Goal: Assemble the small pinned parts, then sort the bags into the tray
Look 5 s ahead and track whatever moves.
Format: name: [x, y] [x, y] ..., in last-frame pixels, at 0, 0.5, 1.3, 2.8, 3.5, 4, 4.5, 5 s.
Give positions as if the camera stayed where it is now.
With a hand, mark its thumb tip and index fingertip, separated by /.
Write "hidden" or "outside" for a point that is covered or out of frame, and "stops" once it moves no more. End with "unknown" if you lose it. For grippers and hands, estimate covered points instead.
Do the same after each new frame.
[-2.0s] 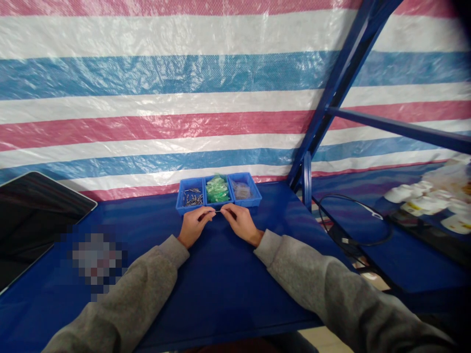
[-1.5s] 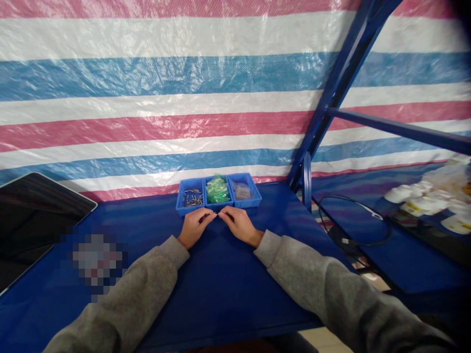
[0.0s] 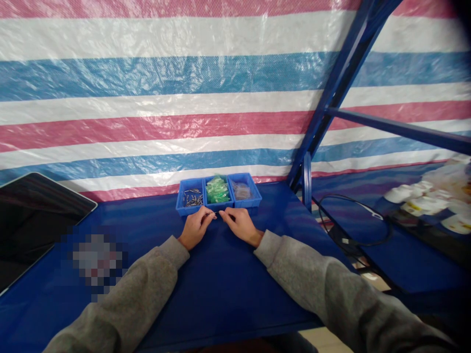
right hand: [221, 213]/[227, 224] [222, 213]/[227, 224] [219, 217]/[219, 216] [221, 217]/[227, 227] [222, 216]/[228, 227] [226, 210]/[226, 220] [225, 210]/[224, 218] [221, 216]/[219, 217]

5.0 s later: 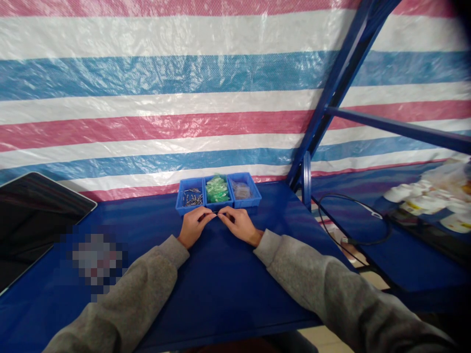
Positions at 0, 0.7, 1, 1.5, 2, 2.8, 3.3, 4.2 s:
left hand: [215, 216]/[213, 218] [211, 213]/[211, 217] [212, 215]/[213, 212] [211, 213]/[213, 210] [212, 214]/[215, 210] [212, 214]/[214, 214] [209, 212]/[207, 217] [209, 214]/[215, 208]

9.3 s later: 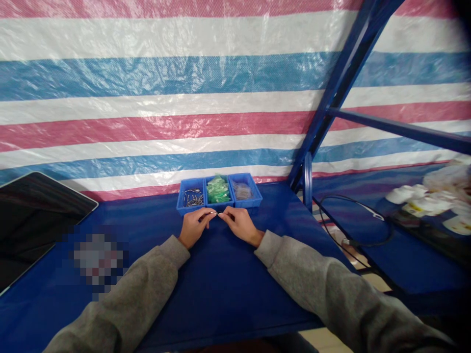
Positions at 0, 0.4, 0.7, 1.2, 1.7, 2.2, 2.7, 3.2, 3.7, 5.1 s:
right hand: [220, 215]/[225, 222] [223, 212]/[228, 222] [223, 212]/[227, 222] [222, 215]/[219, 215] [221, 214]/[219, 217] [224, 212]/[222, 216] [220, 218]/[216, 219] [222, 214]/[220, 218] [221, 213]/[225, 223] [221, 215]/[220, 219]

